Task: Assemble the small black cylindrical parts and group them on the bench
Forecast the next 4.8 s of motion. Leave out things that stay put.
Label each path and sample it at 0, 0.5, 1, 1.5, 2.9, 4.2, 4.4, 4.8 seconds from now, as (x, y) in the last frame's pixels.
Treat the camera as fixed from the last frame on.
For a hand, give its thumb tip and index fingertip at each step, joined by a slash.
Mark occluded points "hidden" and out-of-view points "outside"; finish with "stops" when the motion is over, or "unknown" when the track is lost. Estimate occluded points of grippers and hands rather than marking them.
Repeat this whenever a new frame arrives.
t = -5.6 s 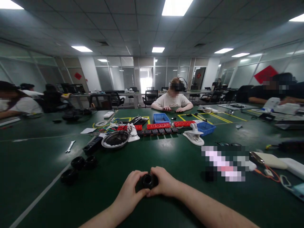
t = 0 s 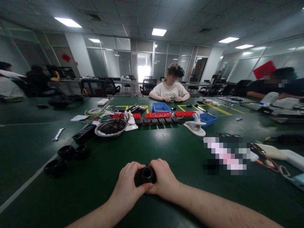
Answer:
black cylindrical part: (148, 175) (147, 178) (149, 181) (146, 179) (147, 178) (147, 182) (145, 178) (147, 181)
left hand: (149, 182)/(145, 171) (147, 187)/(151, 172) (149, 189)/(151, 170) (148, 189)/(148, 174) (147, 189)/(148, 172) (148, 194)/(147, 179) (145, 187)/(144, 174) (149, 193)/(151, 179)
right hand: (144, 190)/(150, 174) (152, 195)/(147, 178) (149, 204)/(145, 178) (142, 200)/(150, 178) (146, 193)/(151, 177) (148, 200)/(148, 183) (143, 191)/(151, 176) (150, 200)/(154, 185)

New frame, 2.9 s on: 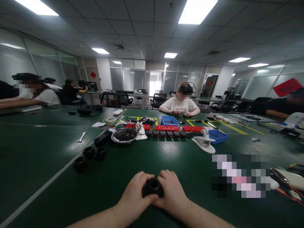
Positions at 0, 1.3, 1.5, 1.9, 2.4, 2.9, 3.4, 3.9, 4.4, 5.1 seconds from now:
left hand: (154, 196)/(155, 180) (154, 201)/(154, 186) (152, 194)/(151, 181) (155, 200)/(157, 187) (155, 197)/(158, 185) (156, 196)/(155, 184) (154, 196)/(157, 183) (152, 194)/(157, 179) (152, 194)/(155, 178) (154, 194)/(152, 180)
right hand: (152, 201)/(157, 187) (154, 207)/(155, 191) (150, 199)/(157, 185) (155, 208)/(160, 194) (156, 209)/(153, 187) (150, 208)/(156, 186) (156, 203)/(158, 189) (159, 201)/(153, 187) (150, 202)/(154, 182) (151, 199)/(156, 184)

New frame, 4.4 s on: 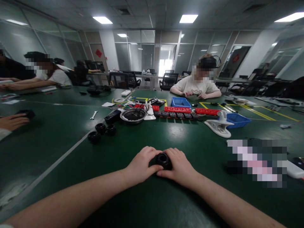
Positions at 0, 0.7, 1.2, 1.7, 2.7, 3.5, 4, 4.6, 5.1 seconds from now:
black cylindrical part: (162, 160) (162, 160) (164, 165) (163, 161) (162, 162) (162, 161) (165, 170) (161, 161) (162, 162)
left hand: (161, 168)/(164, 155) (162, 168)/(161, 156) (163, 174)/(164, 160) (161, 166)/(165, 156) (161, 168)/(165, 158) (162, 169)/(163, 159) (161, 181)/(168, 161) (163, 169)/(160, 158) (162, 172)/(166, 157)
right hand: (158, 174)/(163, 158) (159, 172)/(164, 160) (166, 178)/(165, 167) (165, 179)/(160, 159) (163, 175)/(166, 164) (159, 172)/(168, 163) (169, 184)/(164, 171) (158, 178)/(168, 166) (168, 172)/(166, 167)

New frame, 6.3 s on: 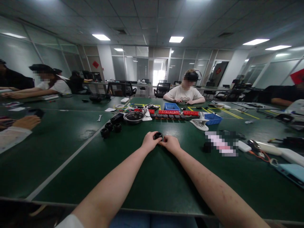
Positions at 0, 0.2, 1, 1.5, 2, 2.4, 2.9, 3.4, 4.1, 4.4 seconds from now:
left hand: (161, 139)/(159, 133) (161, 140)/(158, 132) (162, 142)/(160, 136) (163, 142)/(160, 136) (162, 143)/(163, 136) (162, 142)/(161, 136) (163, 142)/(160, 136) (163, 143)/(162, 137) (163, 144)/(164, 137) (164, 142)/(161, 136)
right hand: (159, 142)/(163, 143) (160, 145)/(162, 139) (159, 145)/(162, 140) (159, 145)/(163, 142) (164, 148)/(164, 144) (159, 146)/(163, 141) (160, 144)/(163, 141) (162, 147)/(164, 143) (164, 147)/(164, 144) (160, 143)/(163, 142)

